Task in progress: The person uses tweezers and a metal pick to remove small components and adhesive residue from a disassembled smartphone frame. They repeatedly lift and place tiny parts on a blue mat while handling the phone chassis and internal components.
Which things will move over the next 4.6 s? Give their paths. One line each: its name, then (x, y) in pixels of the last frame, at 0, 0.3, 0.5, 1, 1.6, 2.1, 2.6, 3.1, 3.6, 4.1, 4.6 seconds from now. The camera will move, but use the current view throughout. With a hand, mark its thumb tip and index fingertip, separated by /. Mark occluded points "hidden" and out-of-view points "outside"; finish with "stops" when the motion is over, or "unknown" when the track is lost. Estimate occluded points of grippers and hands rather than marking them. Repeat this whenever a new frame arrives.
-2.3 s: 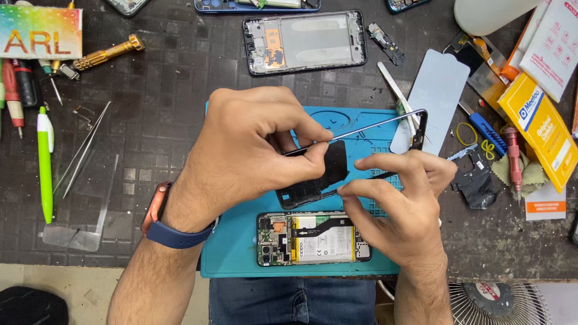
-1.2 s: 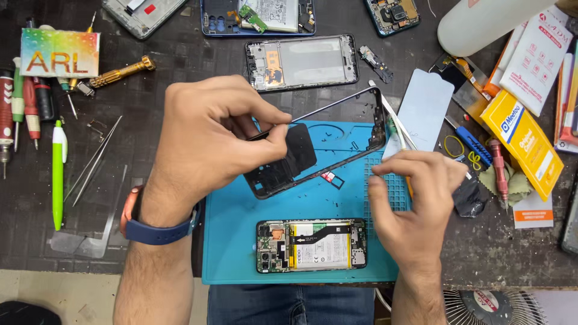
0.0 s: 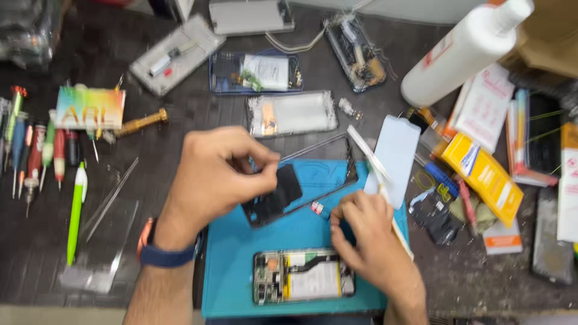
black and blue hollow phone frame: (297, 181) (280, 221) (279, 228) (302, 202) (315, 205) (320, 207) (321, 205) (321, 205) (315, 208) stops
left hand: (272, 169)/(271, 157) (259, 208)/(258, 196) (257, 216)/(257, 201) (281, 187)/(278, 175) (296, 190)/(294, 180) (298, 188)/(297, 176) (301, 188)/(300, 174) (303, 190)/(302, 177) (299, 192)/(297, 180) (294, 195)/(295, 182) (300, 195)/(299, 184)
right hand: (336, 234)/(338, 223) (332, 240)/(333, 233) (325, 241)/(327, 236) (362, 218)/(369, 214) (372, 217)/(378, 208) (370, 216)/(380, 212) (381, 213)/(386, 223) (374, 214)/(381, 209) (373, 222)/(374, 214) (364, 228)/(367, 223) (334, 240)/(333, 227)

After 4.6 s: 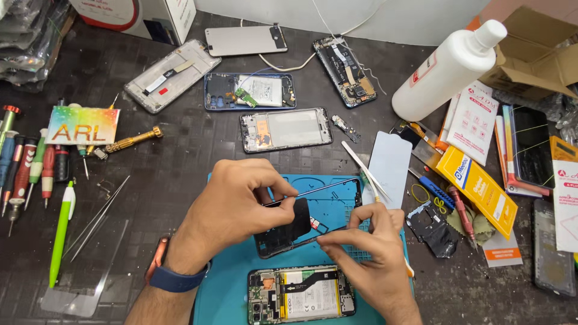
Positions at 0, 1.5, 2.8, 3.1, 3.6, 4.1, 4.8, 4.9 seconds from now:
left hand: (292, 202)/(291, 192) (295, 208)/(299, 200) (296, 206)/(298, 198) (294, 206)/(297, 196) (294, 206)/(297, 196) (296, 206)/(296, 196) (297, 212)/(295, 204) (295, 211)/(296, 201)
right hand: (326, 249)/(325, 235) (312, 250)/(309, 236) (312, 250)/(306, 238) (313, 248)/(311, 237) (312, 249)/(307, 242) (317, 248)/(310, 244) (314, 258)/(314, 253) (315, 258)/(314, 252)

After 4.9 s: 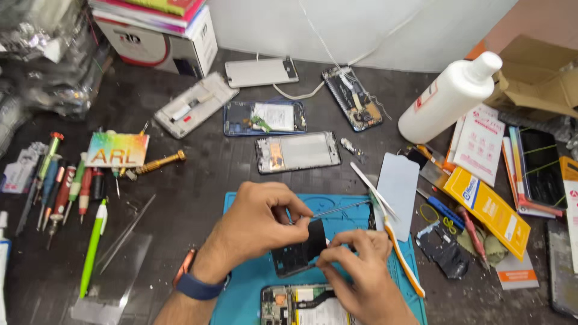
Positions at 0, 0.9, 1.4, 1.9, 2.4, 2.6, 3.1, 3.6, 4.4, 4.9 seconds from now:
black and blue hollow phone frame: (323, 238) (321, 235) (321, 234) (322, 235) (322, 234) (322, 235) (321, 236) (320, 236) (315, 221) (313, 218)
left hand: (306, 224)/(307, 215) (304, 220)/(306, 210) (304, 218)/(308, 208) (305, 220)/(307, 210) (306, 221)/(308, 211) (306, 222)/(309, 213) (306, 222)/(308, 212) (305, 219)/(307, 210) (298, 206)/(298, 197) (296, 204)/(295, 195)
right hand: (325, 270)/(324, 264) (322, 265)/(322, 256) (325, 264)/(321, 259) (324, 266)/(321, 256) (321, 265)/(321, 254) (322, 266)/(320, 255) (321, 266)/(322, 257) (319, 266)/(323, 253) (299, 305)/(297, 292) (303, 295)/(305, 284)

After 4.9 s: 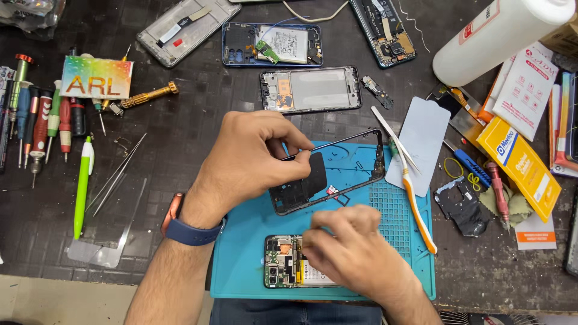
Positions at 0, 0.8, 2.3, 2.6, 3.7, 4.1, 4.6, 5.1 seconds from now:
black and blue hollow phone frame: (325, 172) (350, 189) (344, 194) stops
left hand: (306, 155)/(305, 145) (336, 195)/(333, 187) (331, 189)/(327, 186) (331, 189)/(327, 186) (333, 188)/(326, 183) (332, 188)/(326, 184) stops
right hand: (308, 251)/(312, 241) (395, 210)/(405, 206) (358, 215)/(358, 206) (371, 211)/(372, 205) (404, 222)/(418, 225) (390, 218)/(408, 218) (341, 218)/(340, 212) (332, 220)/(332, 213)

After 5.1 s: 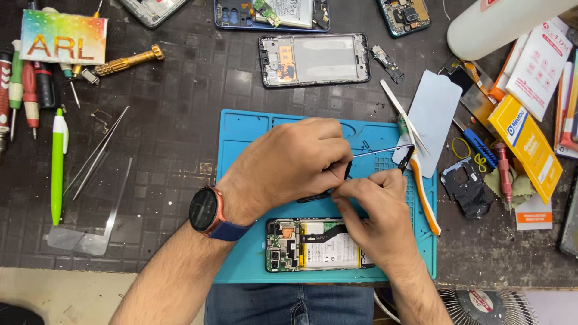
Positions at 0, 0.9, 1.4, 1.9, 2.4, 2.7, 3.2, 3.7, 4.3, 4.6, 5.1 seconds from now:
black and blue hollow phone frame: (354, 173) (353, 174) (353, 173) (353, 172) (341, 147) (313, 105) (295, 98) (293, 101) (299, 124) (305, 117) (303, 113)
silver metal tweezers: (404, 116) (404, 116) (404, 116) (404, 116) (404, 116) (404, 116) (404, 116) (400, 116) (447, 120) (518, 126) (369, 119)
left hand: (339, 166)/(335, 161) (337, 162)/(332, 161) (338, 164)/(334, 159) (339, 167)/(336, 161) (329, 146)/(327, 135) (290, 101)/(284, 92) (269, 89)/(262, 79) (268, 90)/(262, 80) (287, 111)/(281, 104) stops
right hand: (337, 200)/(338, 193) (339, 204)/(336, 195) (340, 203)/(337, 193) (338, 204)/(333, 194) (375, 188)/(374, 183) (373, 186)/(369, 181) (432, 180)/(442, 176) (420, 143)/(422, 137) (455, 148)/(451, 142) (491, 141)/(480, 142) (339, 139)/(344, 125)

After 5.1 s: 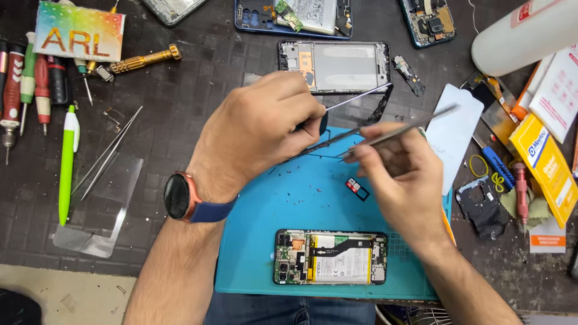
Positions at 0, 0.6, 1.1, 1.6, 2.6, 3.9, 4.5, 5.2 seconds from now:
black and blue hollow phone frame: (331, 126) (332, 121) (333, 122) (334, 123) (336, 122) (346, 136) (377, 211) (374, 210)
silver metal tweezers: (397, 134) (370, 129) (367, 130) (365, 131) (369, 133) (391, 141) (439, 255) (406, 235)
left hand: (315, 124)/(309, 117) (316, 125)/(310, 117) (318, 129)/(313, 119) (318, 130)/(312, 120) (320, 127)/(312, 119) (333, 140)/(330, 128) (359, 202)/(350, 199) (361, 206)/(347, 197)
right hand: (362, 151)/(369, 136) (339, 145)/(349, 136) (335, 147)/(345, 139) (333, 148)/(342, 139) (334, 149)/(345, 138) (348, 156)/(360, 143) (384, 241)/(397, 233) (361, 231)/(372, 222)

